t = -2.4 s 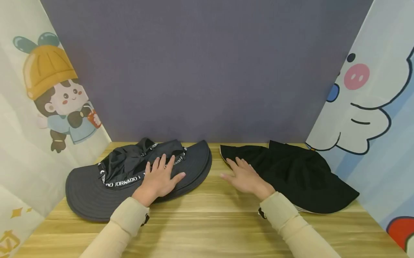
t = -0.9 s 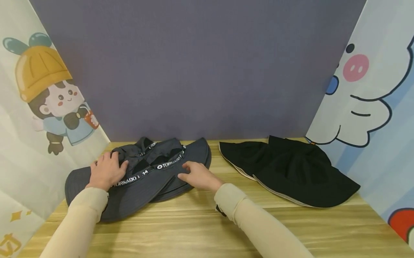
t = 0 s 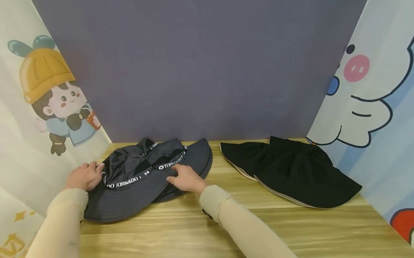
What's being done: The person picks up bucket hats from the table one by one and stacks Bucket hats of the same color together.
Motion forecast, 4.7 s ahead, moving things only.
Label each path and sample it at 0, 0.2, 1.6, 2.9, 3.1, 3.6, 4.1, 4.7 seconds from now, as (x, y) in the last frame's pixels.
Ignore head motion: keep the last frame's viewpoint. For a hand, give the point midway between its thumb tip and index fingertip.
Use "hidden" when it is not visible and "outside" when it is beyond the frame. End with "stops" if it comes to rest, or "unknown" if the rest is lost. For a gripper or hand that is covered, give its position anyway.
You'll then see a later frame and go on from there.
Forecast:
gray bucket hat with lettered band: (124, 183) (125, 183) (127, 192) (167, 183) (174, 183) (190, 185) (200, 189) (212, 201)
left hand: (96, 166) (93, 170) (96, 171) (141, 161) (149, 159) (163, 165) (174, 168) (184, 180)
right hand: (170, 173) (167, 175) (173, 178) (211, 167) (216, 166) (231, 166) (242, 169) (255, 183)

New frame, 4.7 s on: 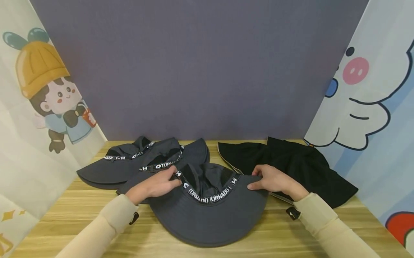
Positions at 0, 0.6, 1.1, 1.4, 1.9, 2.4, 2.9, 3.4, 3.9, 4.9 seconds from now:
gray bucket hat with lettered band: (208, 202) (214, 213) stops
left hand: (180, 181) (185, 190) (188, 194) (188, 197) (188, 198) (172, 182) (145, 167) (135, 174) (139, 174) (140, 170)
right hand: (252, 184) (259, 197) (254, 204) (248, 211) stops

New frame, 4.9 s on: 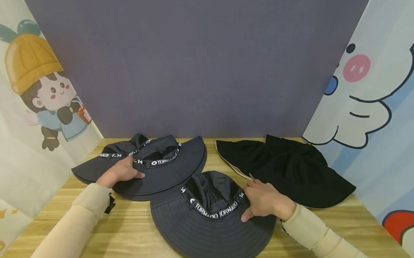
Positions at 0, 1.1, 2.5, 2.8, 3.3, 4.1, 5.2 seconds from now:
gray bucket hat with lettered band: (162, 166) (162, 162) (174, 152) (178, 149) (183, 148) (188, 145) (191, 138)
left hand: (137, 168) (139, 161) (144, 152) (146, 150) (149, 150) (153, 144) (152, 125)
right hand: (246, 210) (241, 193) (222, 148) (223, 143) (223, 137) (226, 134) (232, 124)

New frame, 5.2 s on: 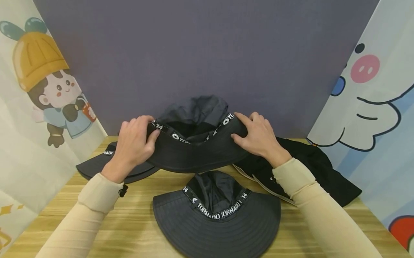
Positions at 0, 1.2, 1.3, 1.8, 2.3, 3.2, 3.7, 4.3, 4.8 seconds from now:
gray bucket hat with lettered band: (195, 138) (203, 168) (204, 172) (208, 187) (211, 195) (215, 202) (217, 205) (217, 208) (217, 210)
left hand: (156, 124) (171, 147) (173, 151) (178, 166) (180, 173) (185, 179) (187, 184) (188, 191) (187, 195)
right hand: (236, 124) (242, 148) (243, 152) (246, 169) (249, 179) (254, 188) (256, 194) (255, 198) (254, 199)

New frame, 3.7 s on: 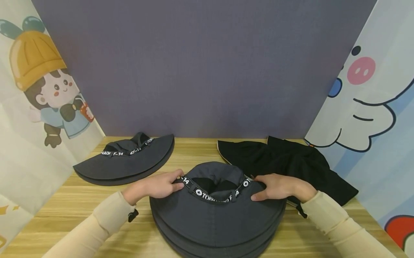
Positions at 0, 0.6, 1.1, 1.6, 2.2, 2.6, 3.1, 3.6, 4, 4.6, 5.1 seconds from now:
gray bucket hat with lettered band: (215, 206) (215, 209) (216, 210) (216, 210) (215, 210) (213, 209) (208, 205) stops
left hand: (185, 185) (186, 191) (186, 196) (185, 199) (185, 199) (185, 201) (185, 205) (178, 198) (176, 186) (153, 170) (128, 156)
right hand: (255, 195) (253, 198) (252, 199) (253, 200) (245, 216) (242, 215) (235, 209) stops

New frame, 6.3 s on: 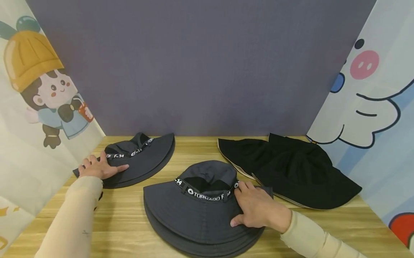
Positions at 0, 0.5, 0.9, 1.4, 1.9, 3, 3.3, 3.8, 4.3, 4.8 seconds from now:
gray bucket hat with lettered band: (127, 161) (128, 164) (129, 165) (131, 166) (136, 163) (148, 155) (151, 153) (154, 150) (157, 149) (160, 148)
left hand: (113, 159) (109, 165) (106, 168) (108, 165) (116, 160) (126, 154) (128, 153) (131, 152) (133, 151) (135, 148)
right hand: (235, 210) (235, 210) (235, 211) (235, 210) (235, 210) (238, 203) (235, 192) (229, 175) (217, 151) (210, 143)

